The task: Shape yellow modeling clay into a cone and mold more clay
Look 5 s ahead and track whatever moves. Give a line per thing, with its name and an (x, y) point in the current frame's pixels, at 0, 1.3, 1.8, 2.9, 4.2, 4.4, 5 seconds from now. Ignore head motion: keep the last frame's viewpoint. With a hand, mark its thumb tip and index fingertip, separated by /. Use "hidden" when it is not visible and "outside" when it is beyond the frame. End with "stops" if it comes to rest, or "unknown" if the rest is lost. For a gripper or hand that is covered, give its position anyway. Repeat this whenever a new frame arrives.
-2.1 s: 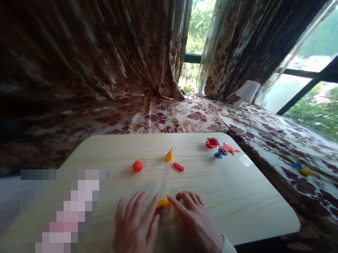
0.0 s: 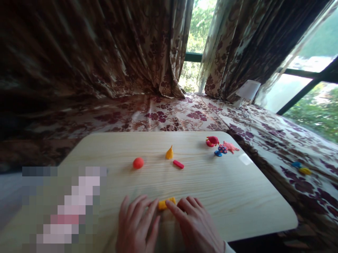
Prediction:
left hand: (155, 215)/(161, 201) (157, 207)/(160, 201) (157, 208)/(160, 201) (160, 212)/(162, 203) stops
right hand: (175, 217)/(164, 203) (171, 220)/(163, 204) (179, 216)/(167, 200) (173, 206)/(169, 210) (189, 209)/(170, 203) (190, 209)/(172, 204) (181, 213)/(163, 208)

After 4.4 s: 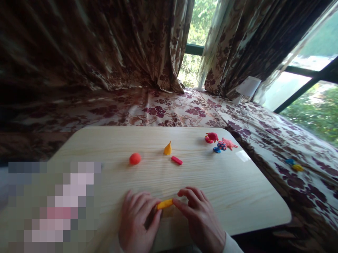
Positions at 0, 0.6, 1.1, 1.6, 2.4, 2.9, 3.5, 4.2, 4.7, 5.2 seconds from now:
right hand: (188, 206)/(170, 201) (180, 210)/(161, 205) (174, 212)/(156, 205) (177, 207)/(165, 196) (174, 221)/(163, 211) (178, 216)/(165, 205) (177, 209)/(164, 201) (174, 213)/(162, 203) (170, 223)/(159, 208) (183, 211)/(170, 203)

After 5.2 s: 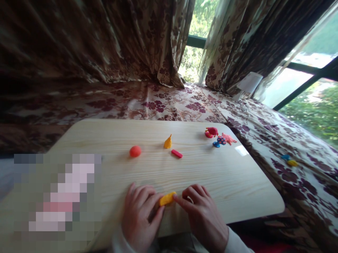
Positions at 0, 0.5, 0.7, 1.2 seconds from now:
right hand: (182, 201)/(170, 193) (173, 201)/(165, 197) (171, 203)/(164, 196) (170, 206)/(161, 198)

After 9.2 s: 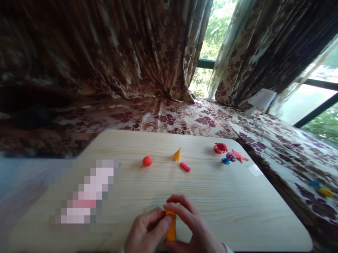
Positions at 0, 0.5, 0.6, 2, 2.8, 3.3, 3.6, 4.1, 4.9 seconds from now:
yellow clay strip: (171, 226) (171, 213) (171, 215) (175, 216) (175, 216) (174, 217) (173, 217) (173, 215) (172, 205)
left hand: (174, 216)/(179, 220) (171, 210)/(170, 210) (170, 211)/(170, 212) (168, 214)/(174, 211) (169, 214)/(174, 214) (169, 214)/(174, 216) (168, 214)/(173, 215) (167, 214)/(170, 214) (161, 217)/(165, 204)
right hand: (169, 241)/(162, 208) (176, 222)/(174, 208) (174, 223)/(171, 202) (171, 219)/(164, 212) (173, 220)/(168, 212) (177, 222)/(174, 212) (179, 221)/(176, 215) (183, 220)/(180, 211) (180, 208)/(174, 202)

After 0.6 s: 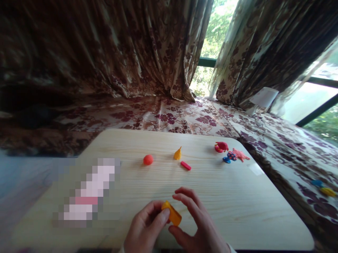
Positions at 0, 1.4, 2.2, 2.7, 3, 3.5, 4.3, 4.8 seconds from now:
yellow clay strip: (172, 213) (175, 214) (176, 215) (175, 215) (174, 215) (173, 213) (173, 203) (173, 203)
left hand: (171, 209)/(171, 210) (169, 212)/(175, 210) (170, 212)/(174, 212) (170, 212)/(175, 214) (169, 212)/(173, 213) (168, 212)/(171, 212) (162, 215)/(166, 202) (164, 214)/(171, 200)
right hand: (175, 221)/(172, 201) (172, 217)/(165, 210) (174, 218)/(169, 210) (178, 221)/(175, 210) (180, 220)/(177, 213) (184, 218)/(181, 209) (180, 206)/(175, 200) (188, 213)/(172, 199)

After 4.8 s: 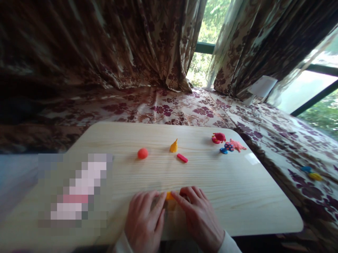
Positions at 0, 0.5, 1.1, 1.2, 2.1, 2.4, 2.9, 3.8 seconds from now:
left hand: (160, 208)/(167, 194) (162, 208)/(170, 194) (163, 208)/(170, 194) (161, 207)/(167, 193) (163, 208)/(171, 196) (158, 204)/(163, 190) (161, 198)/(166, 191) (161, 198)/(165, 192)

